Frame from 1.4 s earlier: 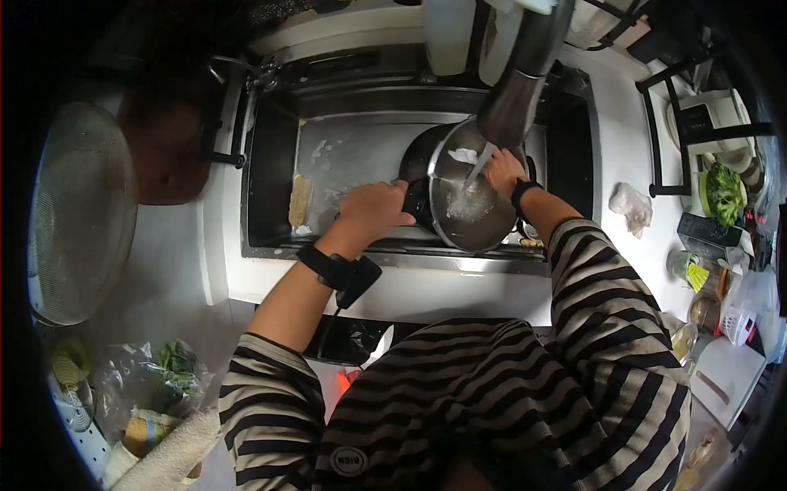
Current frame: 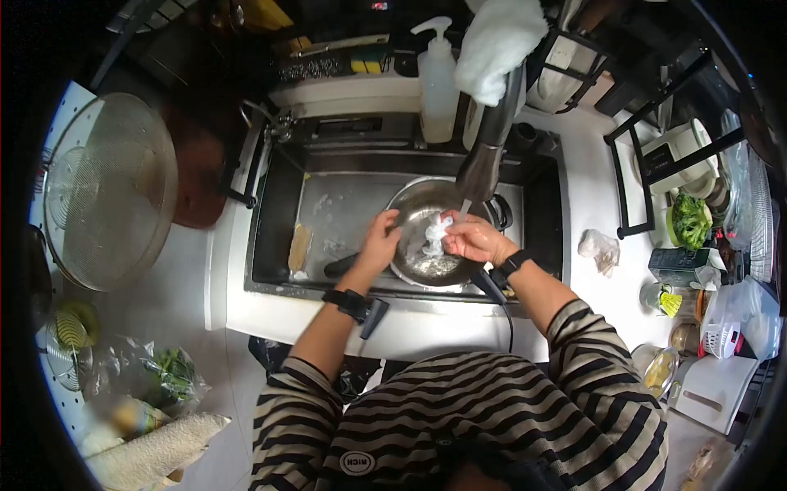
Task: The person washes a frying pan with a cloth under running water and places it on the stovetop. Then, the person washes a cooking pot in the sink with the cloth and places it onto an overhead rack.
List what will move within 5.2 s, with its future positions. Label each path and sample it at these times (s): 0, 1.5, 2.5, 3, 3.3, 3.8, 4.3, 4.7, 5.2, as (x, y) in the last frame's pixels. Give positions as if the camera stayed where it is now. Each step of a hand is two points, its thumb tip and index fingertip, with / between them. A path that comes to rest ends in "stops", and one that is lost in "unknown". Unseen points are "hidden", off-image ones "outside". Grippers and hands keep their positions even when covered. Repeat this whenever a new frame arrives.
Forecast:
steel cooking pot with black handles: (438, 233) (438, 233) (460, 233) (458, 236) (468, 237) (460, 240) stops
white washing cloth: (437, 233) (437, 223) (428, 251) (461, 202) (445, 254) (457, 211) (446, 233) (482, 204) (460, 284)
left hand: (400, 229)/(396, 214) (421, 230)/(406, 197) (410, 270)/(387, 249) (408, 258)/(388, 236) (416, 256)/(397, 233) (413, 259)/(399, 239) (421, 259)/(405, 239) (413, 265)/(396, 247) (418, 265)/(402, 245)
right hand: (448, 229)/(441, 221) (449, 219)/(444, 218) (421, 245)/(413, 255) (478, 220)/(463, 205) (441, 254)/(438, 248) (466, 219)/(457, 209) (431, 241)/(421, 243) (489, 224)/(480, 212) (460, 287)/(458, 285)

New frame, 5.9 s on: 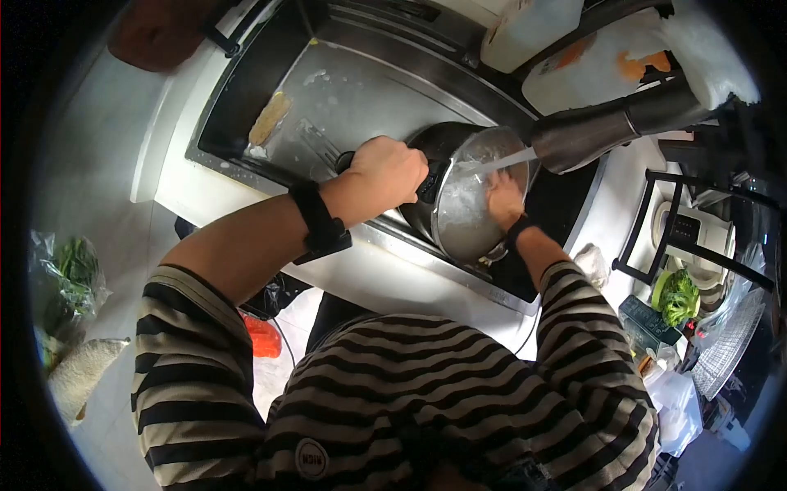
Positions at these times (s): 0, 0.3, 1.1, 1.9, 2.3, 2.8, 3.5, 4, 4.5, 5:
steel cooking pot with black handles: (470, 194) (472, 192) (478, 193) (479, 190) (482, 192) (479, 196) (469, 192) (464, 186) (470, 188) (466, 178)
white washing cloth: (491, 179) (493, 158) hidden hidden (496, 129) (499, 142) (465, 153) (460, 170) (489, 214) (436, 173)
left hand: (411, 205)/(399, 174) (415, 205)/(406, 174) (417, 204)/(407, 176) (421, 197)/(417, 173) (425, 198)/(420, 177) (414, 203)/(411, 178) (405, 205)/(397, 175) (411, 199)/(400, 171) (406, 198)/(395, 169) (393, 198)/(380, 167)
right hand: (484, 191)/(488, 183) (490, 185)/(492, 176) (439, 221)/(438, 218) (436, 188)/(424, 187) (474, 138)/(479, 135) (501, 122)/(506, 118) (468, 175)/(461, 162) (451, 166)/(441, 156) (493, 222)/(479, 218) (433, 194)/(422, 171)

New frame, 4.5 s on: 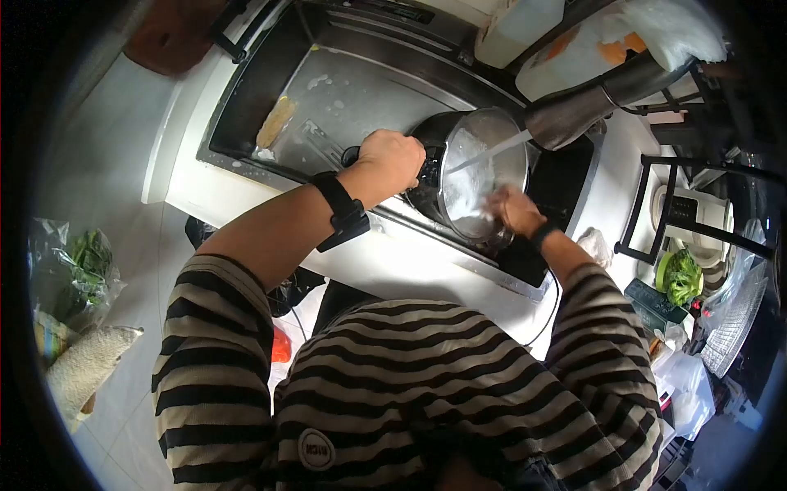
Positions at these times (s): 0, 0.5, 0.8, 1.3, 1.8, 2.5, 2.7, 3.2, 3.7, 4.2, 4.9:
steel cooking pot with black handles: (472, 174) (468, 166) (470, 165) (470, 175) (465, 174) (471, 176) (475, 176) (473, 178) (485, 192) (493, 196) (480, 184)
white washing cloth: (492, 204) (439, 166) (453, 216) (475, 221) (472, 144) (486, 150) (470, 212) (474, 211) (487, 160) (523, 141) (524, 186)
left hand: (413, 187)/(402, 160) (401, 188)/(388, 159) (405, 185)/(390, 157) (397, 186)/(387, 161) (391, 188)/(382, 164) (402, 184)/(395, 157) (405, 184)/(397, 157) (406, 185)/(399, 159) (426, 182)/(426, 162) (436, 179)/(435, 164) (409, 183)/(402, 153)
right hand: (496, 211)/(482, 208) (437, 186)/(426, 165) (454, 230)/(440, 222) (482, 219)/(476, 216) (469, 171)/(462, 157) (482, 156)/(489, 156) (466, 211)/(469, 207) (469, 222)/(476, 218) (480, 165)/(478, 150) (526, 132)/(527, 131) (521, 191)/(527, 198)

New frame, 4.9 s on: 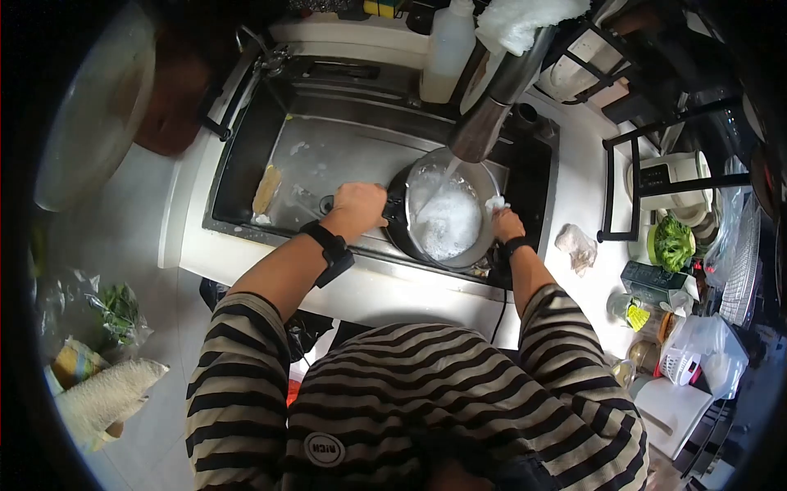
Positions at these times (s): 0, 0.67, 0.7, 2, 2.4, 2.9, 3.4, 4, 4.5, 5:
steel cooking pot with black handles: (443, 210) (426, 196) (427, 196) (431, 202) (426, 214) (426, 213) (467, 219) (427, 201) (423, 197) (423, 189)
white washing cloth: (496, 204) (521, 206) (518, 206) (423, 189) (456, 182) (470, 240) (523, 202) (434, 165) (473, 164) (495, 165)
left hand: (382, 223)/(371, 198) (449, 256)/(445, 232) (452, 259)/(448, 236) (429, 159)/(420, 153) (447, 188)/(434, 160) (487, 218)/(476, 197) (465, 193)/(449, 172) (353, 160)/(364, 152) (354, 165)/(364, 156) (346, 162)/(359, 158)
right hand: (493, 209)/(501, 214) (520, 213)/(523, 205) (520, 213)/(523, 201) (419, 215)/(422, 194) (457, 201)/(463, 184) (467, 242)/(469, 231) (522, 211)/(525, 203) (439, 197)/(439, 184) (469, 163)/(456, 145) (492, 175)/(494, 159)

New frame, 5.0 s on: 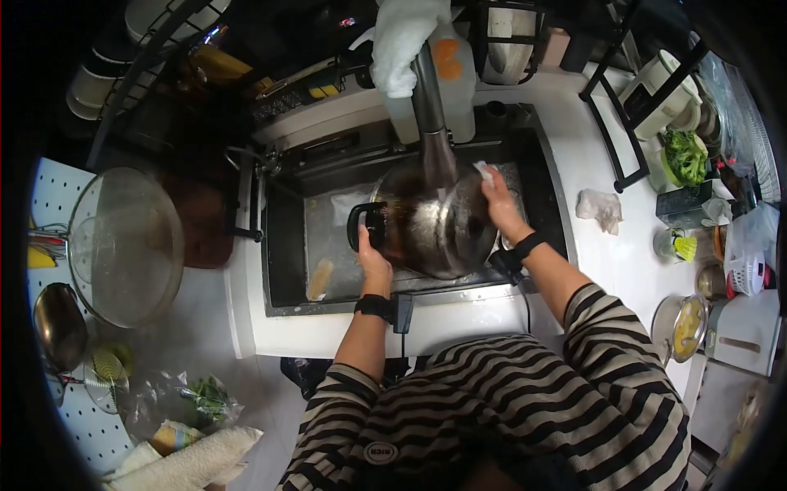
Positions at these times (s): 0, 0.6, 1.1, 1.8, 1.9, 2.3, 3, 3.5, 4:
steel cooking pot with black handles: (433, 221) (414, 219) (406, 210) (410, 230) (406, 231) (395, 232) (417, 229) (379, 212) (407, 217)
white washing cloth: (484, 172) (462, 192) (462, 209) (515, 198) (516, 200) (518, 206) (522, 219) (496, 245) (464, 224)
left hand: (360, 225)/(371, 217) (348, 242)/(368, 230) (352, 232)/(373, 220) (343, 262)/(360, 253) (335, 261)/(351, 251) (329, 260)/(337, 258) (362, 212)/(384, 238) (441, 212)/(431, 219) (461, 235)/(457, 241)
right hand: (485, 182)/(482, 167) (456, 206)/(464, 187) (435, 230)/(452, 212) (475, 206)/(472, 198) (477, 231)/(471, 208) (511, 224)/(501, 207) (518, 217)/(522, 210) (459, 242)/(470, 236) (459, 218)/(459, 210)

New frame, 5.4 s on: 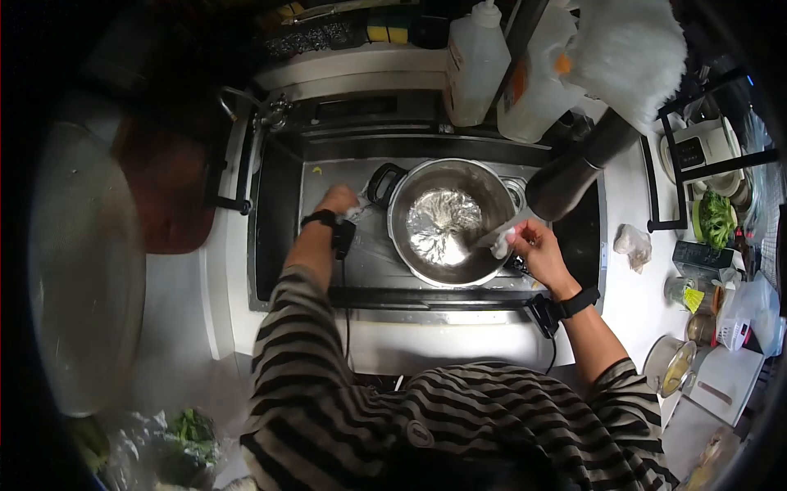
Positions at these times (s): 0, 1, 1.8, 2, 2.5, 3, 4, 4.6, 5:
steel cooking pot with black handles: (451, 222) (465, 229) (470, 237) (471, 237) (472, 238) (476, 247) (474, 239) stops
white washing cloth: (503, 242) (471, 216) (397, 250) (441, 239) (480, 240) (488, 248) hidden (467, 194) (453, 197)
gray metal faucet spout: (563, 185) (563, 185) (563, 185) (563, 185) (563, 185) (563, 171) (454, 142) stops
left hand: (358, 204)/(353, 197) (387, 185)/(388, 192) (387, 206)/(388, 212) (424, 231)/(388, 193) (420, 235)/(392, 195) (585, 210)/(577, 147) (418, 242)/(385, 197) stops
right hand: (510, 238)/(511, 236) (479, 221)/(479, 200) (405, 281)/(400, 276) (461, 246)/(457, 238) (470, 259)/(469, 253) (487, 265)/(480, 251) (468, 206)/(473, 201) (471, 194)/(470, 196) (457, 195)/(452, 192)

